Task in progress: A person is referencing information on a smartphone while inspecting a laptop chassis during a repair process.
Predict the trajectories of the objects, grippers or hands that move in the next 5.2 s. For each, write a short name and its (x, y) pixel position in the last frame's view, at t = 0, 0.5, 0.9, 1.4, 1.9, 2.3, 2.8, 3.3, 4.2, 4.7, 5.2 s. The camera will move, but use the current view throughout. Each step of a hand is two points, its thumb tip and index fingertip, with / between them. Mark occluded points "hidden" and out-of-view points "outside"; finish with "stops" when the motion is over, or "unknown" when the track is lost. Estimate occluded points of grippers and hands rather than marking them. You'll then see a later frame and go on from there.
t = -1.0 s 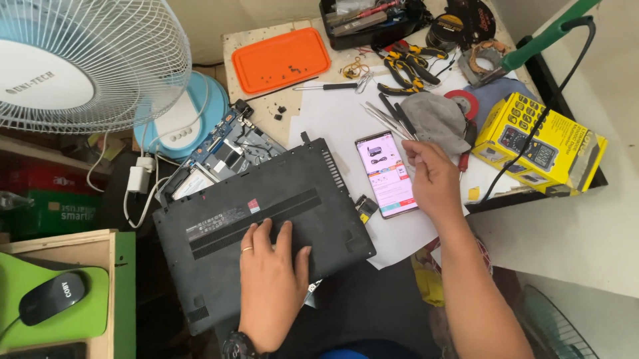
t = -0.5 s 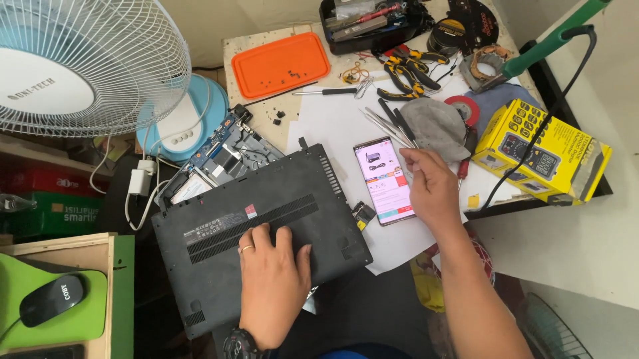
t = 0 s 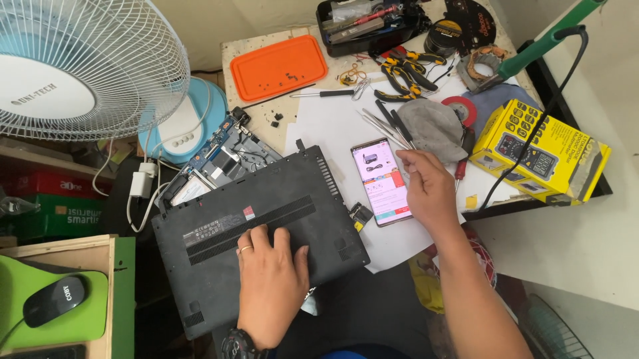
right hand: (415, 170)/(398, 154) (408, 167)/(389, 160) (410, 170)/(384, 164) (413, 170)/(385, 163) (422, 166)/(393, 160) (419, 170)/(387, 167) (418, 175)/(386, 182) (414, 171)/(384, 184) (408, 169)/(377, 169) (419, 168)/(386, 162) (418, 168)/(389, 159)

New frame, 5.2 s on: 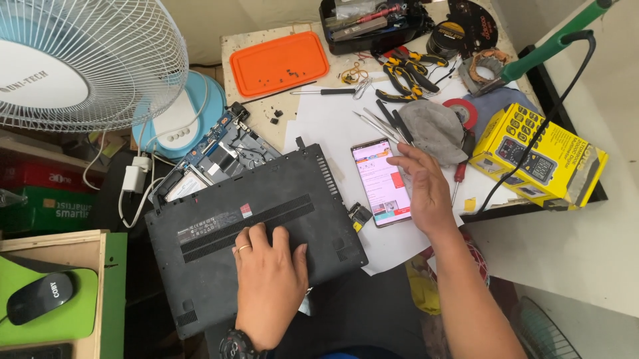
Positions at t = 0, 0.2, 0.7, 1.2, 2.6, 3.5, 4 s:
left hand: (301, 247)/(282, 248) (301, 248)/(282, 247) (301, 247)/(283, 248) (302, 248)/(283, 248) (301, 247)/(284, 248) (302, 247)/(283, 248) (297, 254)/(280, 231)
right hand: (420, 170)/(390, 160) (419, 171)/(387, 163) (415, 172)/(383, 178) (410, 171)/(382, 167) (413, 173)/(382, 171) (409, 172)/(380, 168) (417, 172)/(387, 162)

